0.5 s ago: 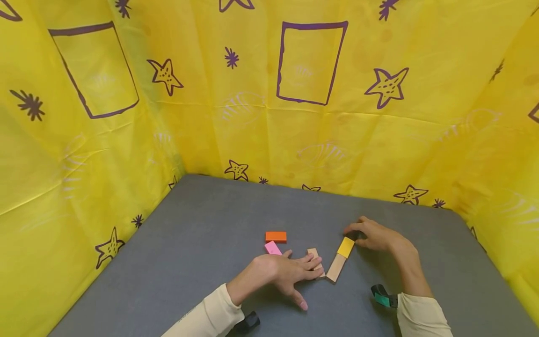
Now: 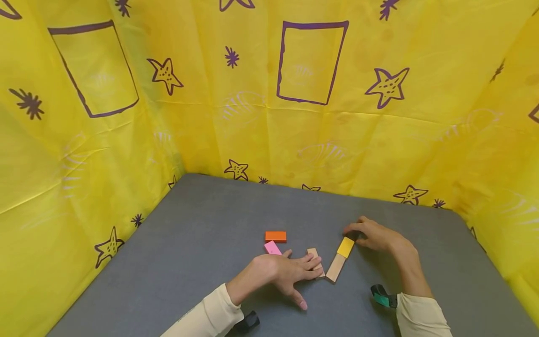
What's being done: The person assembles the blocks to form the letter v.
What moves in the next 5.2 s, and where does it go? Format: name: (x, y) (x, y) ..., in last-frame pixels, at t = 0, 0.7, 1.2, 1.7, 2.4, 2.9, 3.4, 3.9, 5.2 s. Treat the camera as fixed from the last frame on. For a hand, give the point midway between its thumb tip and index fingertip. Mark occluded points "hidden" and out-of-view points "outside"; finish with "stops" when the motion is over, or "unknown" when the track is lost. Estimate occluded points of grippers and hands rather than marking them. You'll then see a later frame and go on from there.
right hand: (348, 242) (348, 242) (348, 243) (348, 243) (348, 243) (353, 241) (359, 257) stops

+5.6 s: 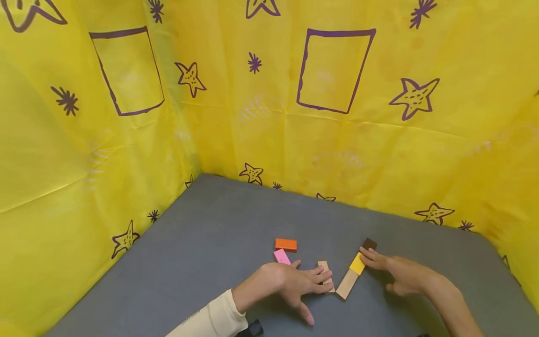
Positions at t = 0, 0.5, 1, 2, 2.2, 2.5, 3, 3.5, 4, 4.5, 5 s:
pink block: (282, 256) (282, 256) (282, 256) (282, 256) (282, 256) (287, 265) (288, 268) (288, 268) (295, 266) (311, 250) (323, 238)
left hand: (323, 310) (325, 309) (324, 309) (301, 267) (286, 267) (285, 271) (292, 269) (287, 274) (294, 272) (308, 255) (321, 242)

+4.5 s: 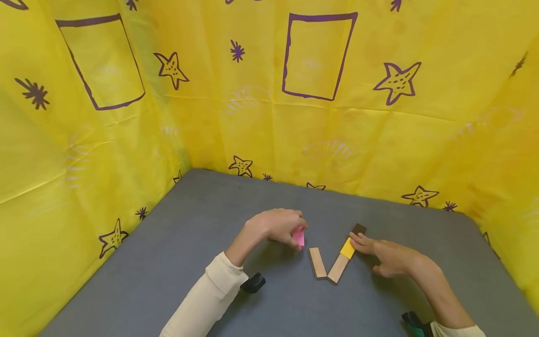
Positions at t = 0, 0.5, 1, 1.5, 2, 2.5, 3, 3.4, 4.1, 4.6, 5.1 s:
pink block: (299, 238) (311, 226) (312, 229) (311, 233) (312, 238) stops
left hand: (299, 244) (312, 231) (313, 234) (312, 240) (310, 242) (309, 244) (311, 245) (313, 243) (314, 241) stops

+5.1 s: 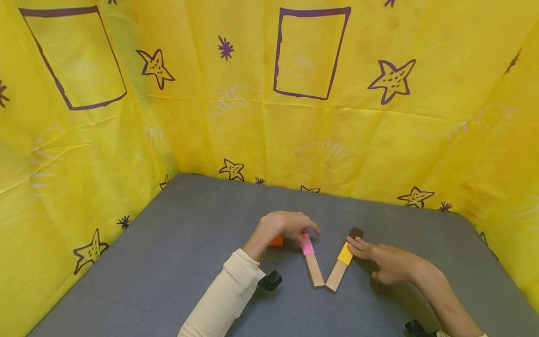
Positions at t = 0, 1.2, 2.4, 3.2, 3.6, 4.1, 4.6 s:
orange block: (276, 242) (276, 242) (272, 234) (275, 232) (278, 225) (289, 221) (297, 218)
left hand: (310, 244) (308, 243) (274, 235) (270, 236) (275, 231) (292, 225) (299, 222)

